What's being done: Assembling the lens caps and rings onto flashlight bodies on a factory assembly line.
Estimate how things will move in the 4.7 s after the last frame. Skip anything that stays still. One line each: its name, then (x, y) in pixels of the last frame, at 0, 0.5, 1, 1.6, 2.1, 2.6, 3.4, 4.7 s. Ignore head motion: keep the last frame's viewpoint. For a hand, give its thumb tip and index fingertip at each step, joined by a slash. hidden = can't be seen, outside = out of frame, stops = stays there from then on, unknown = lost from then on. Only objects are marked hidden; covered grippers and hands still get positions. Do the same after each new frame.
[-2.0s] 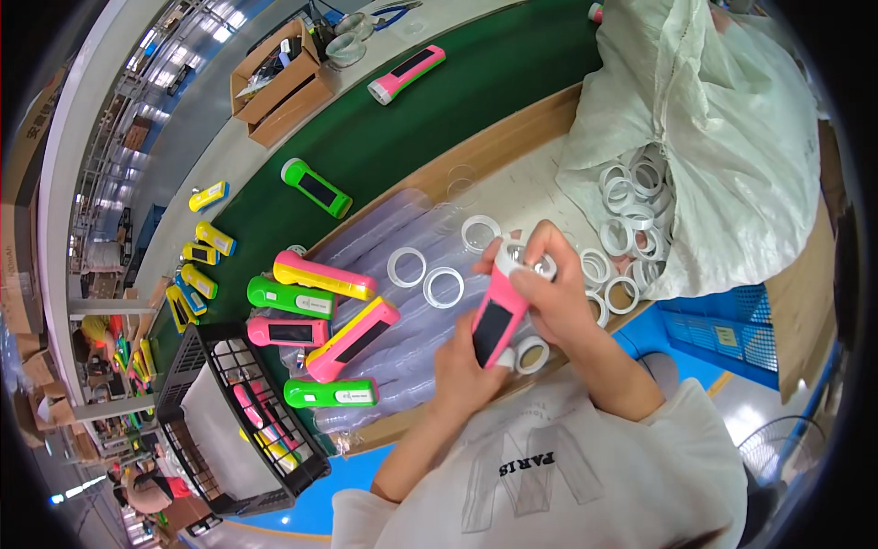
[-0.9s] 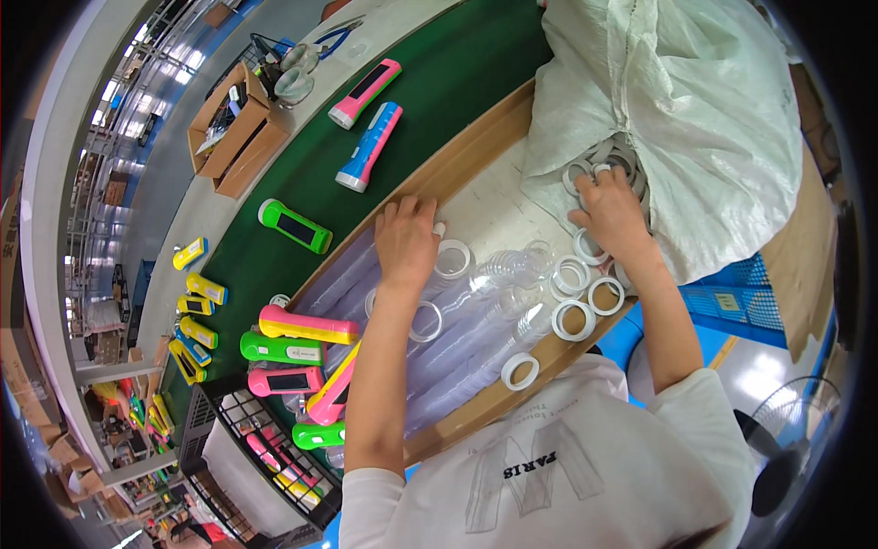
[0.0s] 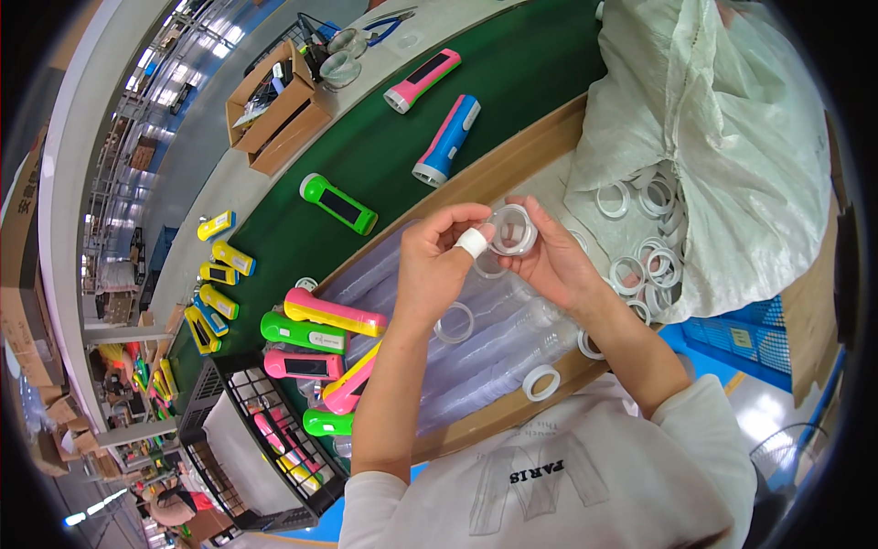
pink and yellow flashlight: (333, 313) (333, 313) (333, 313) (334, 306) (451, 317) (447, 322) (476, 336) (506, 374)
white plastic ring: (512, 231) (516, 231) (518, 234) (511, 245) (509, 242) (506, 253) (521, 294) (518, 322)
clear round lens: (508, 228) (516, 231) (518, 234) (511, 245) (509, 242) (506, 253) hidden (517, 315)
left hand: (493, 231)/(490, 213) (501, 231)/(499, 217) (431, 246)/(416, 220) (391, 313)/(366, 301) (450, 397)/(447, 386) (438, 387)/(433, 342) (455, 378)/(440, 339) (530, 409)/(513, 370)
right hand: (534, 196)/(503, 215) (540, 203)/(513, 217) (541, 199)/(529, 230) (527, 209)/(515, 239) (530, 212)/(515, 245) (522, 218)/(485, 233) (515, 252)/(474, 272) (526, 335)/(507, 302)

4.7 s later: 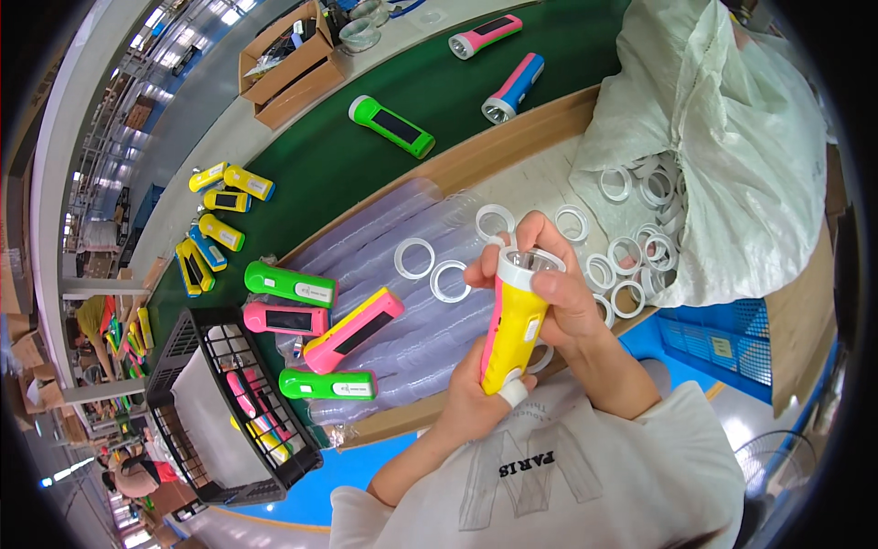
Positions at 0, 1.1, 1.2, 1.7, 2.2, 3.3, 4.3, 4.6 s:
pink and yellow flashlight: (514, 325) (502, 294) (510, 305) (511, 293) (479, 281) (512, 219) (449, 176) (398, 67)
white plastic ring: (532, 268) (514, 240) (516, 241) (536, 238) (505, 227) (575, 202) (538, 159) (547, 162)
clear round lens: (532, 261) hidden hidden hidden hidden hidden (538, 159) (547, 162)
left hand: (527, 376)/(512, 334) (518, 351)/(492, 304) (524, 371)/(520, 329) (521, 351)/(480, 295) (460, 335)/(437, 282) (456, 254)/(495, 272) (417, 210)/(424, 174) (398, 81)/(390, 70)
right hand: (543, 278)/(519, 251) (517, 232)/(497, 220) (524, 232)/(498, 216) (572, 238)/(534, 210) (507, 214)/(478, 207) (577, 218)/(554, 177) (540, 151)/(521, 140) (568, 142)/(524, 136)

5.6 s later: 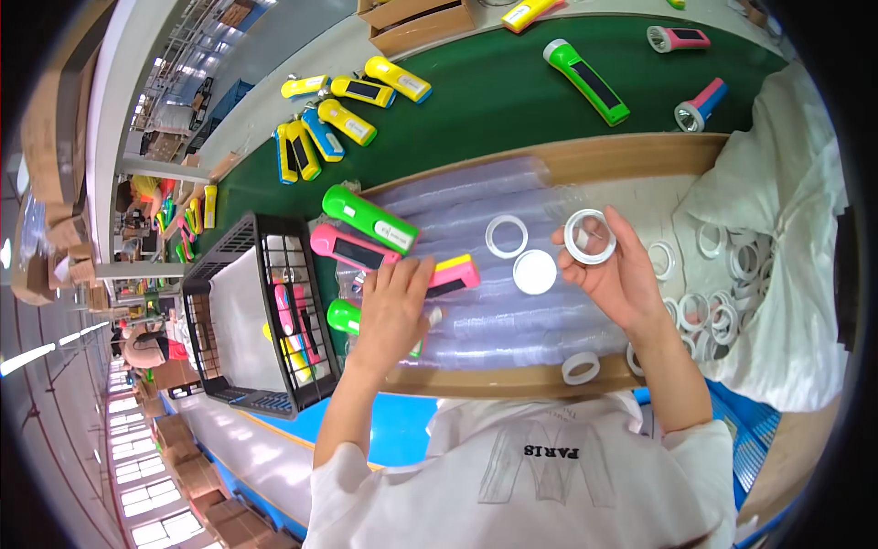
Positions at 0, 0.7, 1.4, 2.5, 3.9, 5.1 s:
pink and yellow flashlight: (429, 281) (484, 263) (525, 321) (532, 437) (556, 316) (582, 328)
white plastic ring: (590, 236) (558, 288) (589, 283) hidden (583, 254) (599, 256)
clear round lens: (590, 236) (558, 287) (587, 281) hidden hidden hidden
left hand: (433, 309)/(431, 259) (502, 254)/(464, 215) (540, 329)/(525, 290) (461, 436)/(493, 376) (495, 317)/(519, 306) (528, 341)/(574, 326)
right hand: (613, 206)/(585, 225) (584, 252)/(538, 269) (599, 263)/(569, 252) (574, 463)/(557, 426) (623, 232)/(574, 220) (641, 250)/(603, 235)

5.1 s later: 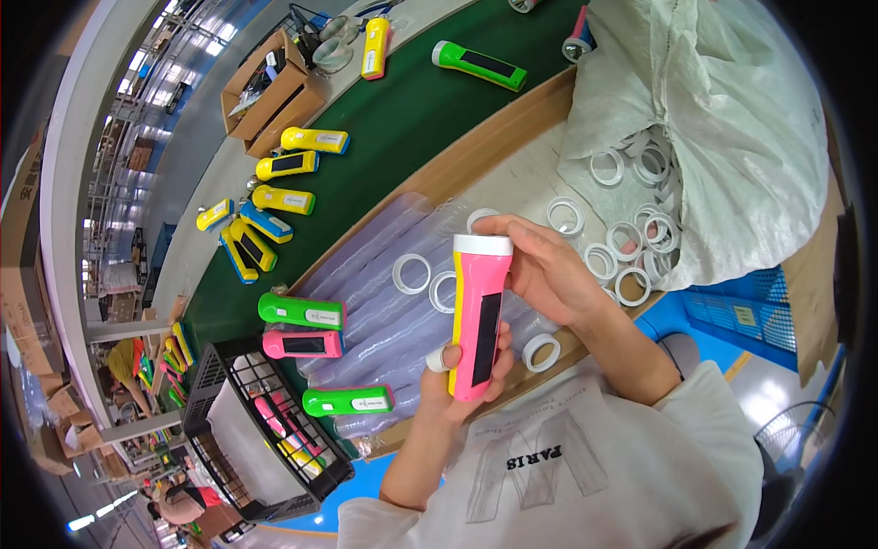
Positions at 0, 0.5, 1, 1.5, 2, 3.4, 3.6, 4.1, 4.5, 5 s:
pink and yellow flashlight: (477, 318) (504, 330) (495, 315) (411, 169) (526, 40) stops
yellow and blue flashlight: (316, 140) (316, 140) (316, 140) (316, 140) (316, 140) (333, 123) (350, 179) (436, 295) (445, 312) (467, 314)
white plastic ring: (483, 246) (497, 250) (501, 253) (400, 112) (455, 53) stops
white plastic ring: hidden hidden hidden hidden (526, 206) (492, 180) (487, 198) (490, 226) (514, 276) (533, 271)
clear round lens: hidden hidden hidden hidden hidden (492, 208) (489, 213) (487, 228) hidden hidden
left hand: (457, 352)/(504, 317) (494, 397)/(544, 356) (516, 361)/(509, 323) (407, 189)/(410, 179) (445, 228)/(458, 198) (347, 157)/(347, 149) (323, 252)/(331, 218) (390, 381)/(399, 316) (391, 371)/(399, 316) (457, 370)/(459, 326)
right hand: (516, 218)/(479, 226) (527, 255)/(503, 247) (498, 250)/(502, 242) (546, 220)/(560, 197) (529, 233)/(529, 197) (492, 242)/(484, 174) (490, 245)/(482, 180) (498, 263)/(484, 211) (514, 317)/(480, 237) (528, 290)/(502, 258)

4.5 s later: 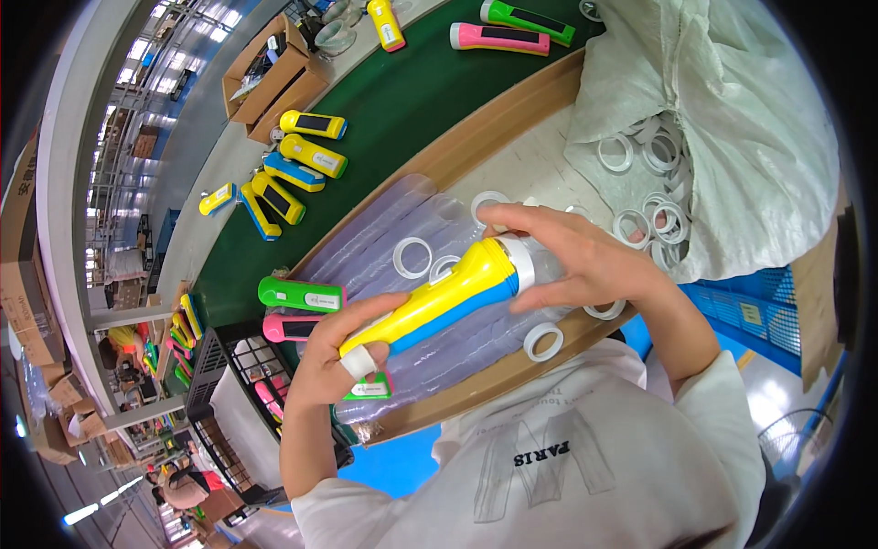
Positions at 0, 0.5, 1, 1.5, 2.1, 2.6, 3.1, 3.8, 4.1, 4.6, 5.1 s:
yellow and blue flashlight: (439, 302) (459, 308) (507, 145) (478, 272) (497, 283) (530, 355) (505, 292) (531, 37) stops
yellow and blue flashlight: (313, 124) (313, 124) (313, 124) (313, 124) (313, 124) (313, 124) (313, 124) (313, 124) (313, 124) (313, 124) (351, 84)
white plastic ring: (519, 264) (541, 259) (529, 246) (522, 238) (515, 220) (536, 270) (511, 222) (482, 10) stops
white plastic ring: hidden hidden hidden hidden hidden hidden hidden (598, 154) (523, 186) (495, 194) (496, 190)
left hand: (389, 358)/(399, 300) (457, 358)/(460, 313) (460, 409)/(459, 344) (450, 335)/(445, 290) (433, 318)/(478, 300) (485, 396)/(553, 358) (460, 325)/(519, 311) (467, 196)/(471, 170) (442, 231)/(451, 216) (465, 185)/(468, 174) (392, 87)/(372, 82)
right hand: (518, 305)/(484, 220) (534, 278)/(506, 244) (556, 346)/(508, 308) (506, 201)/(477, 232) (547, 202)/(500, 196) (564, 259)/(543, 257) (539, 197)/(496, 206) (591, 175)/(603, 165) (522, 216)/(521, 176) (496, 225)/(493, 164) (501, 219)/(486, 159)

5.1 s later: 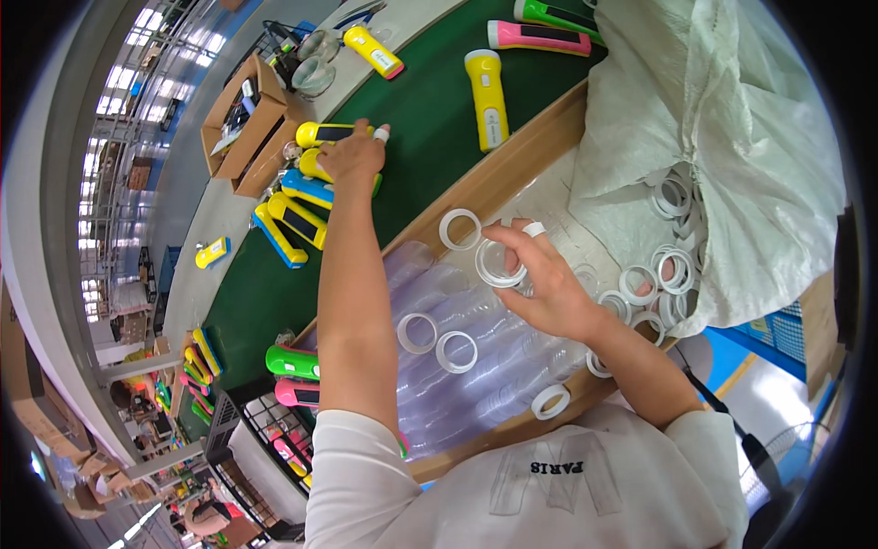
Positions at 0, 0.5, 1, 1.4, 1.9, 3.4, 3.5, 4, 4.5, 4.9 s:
yellow and blue flashlight: (338, 135) (354, 254) (466, 402) (459, 412) (510, 458) (536, 432) (556, 451) (532, 454) (545, 414) (445, 196)
white plastic ring: (501, 261) (505, 259) (502, 272) (516, 312) (560, 344) (515, 293) (535, 308) (544, 328) (524, 281) (463, 148)
clear round lens: (501, 261) (505, 259) (502, 272) hidden hidden hidden hidden (550, 327) hidden hidden
left hand: (382, 129)/(362, 124) (334, 315)/(327, 300) (419, 449)/(446, 428) (406, 428)/(405, 377) (457, 439)/(453, 410) (470, 384)/(499, 360) (488, 389)/(522, 370) (541, 397)/(521, 369) (476, 372)/(534, 358) (437, 231)/(402, 194)
right hand: (507, 287)/(489, 231) (505, 290)/(493, 229) (506, 308)/(493, 246) (524, 333)/(503, 285) (543, 404)/(504, 330) (557, 288)/(514, 269) (554, 299)/(515, 279) (531, 343)/(547, 323) (556, 266)/(519, 261) (630, 183)/(649, 168)

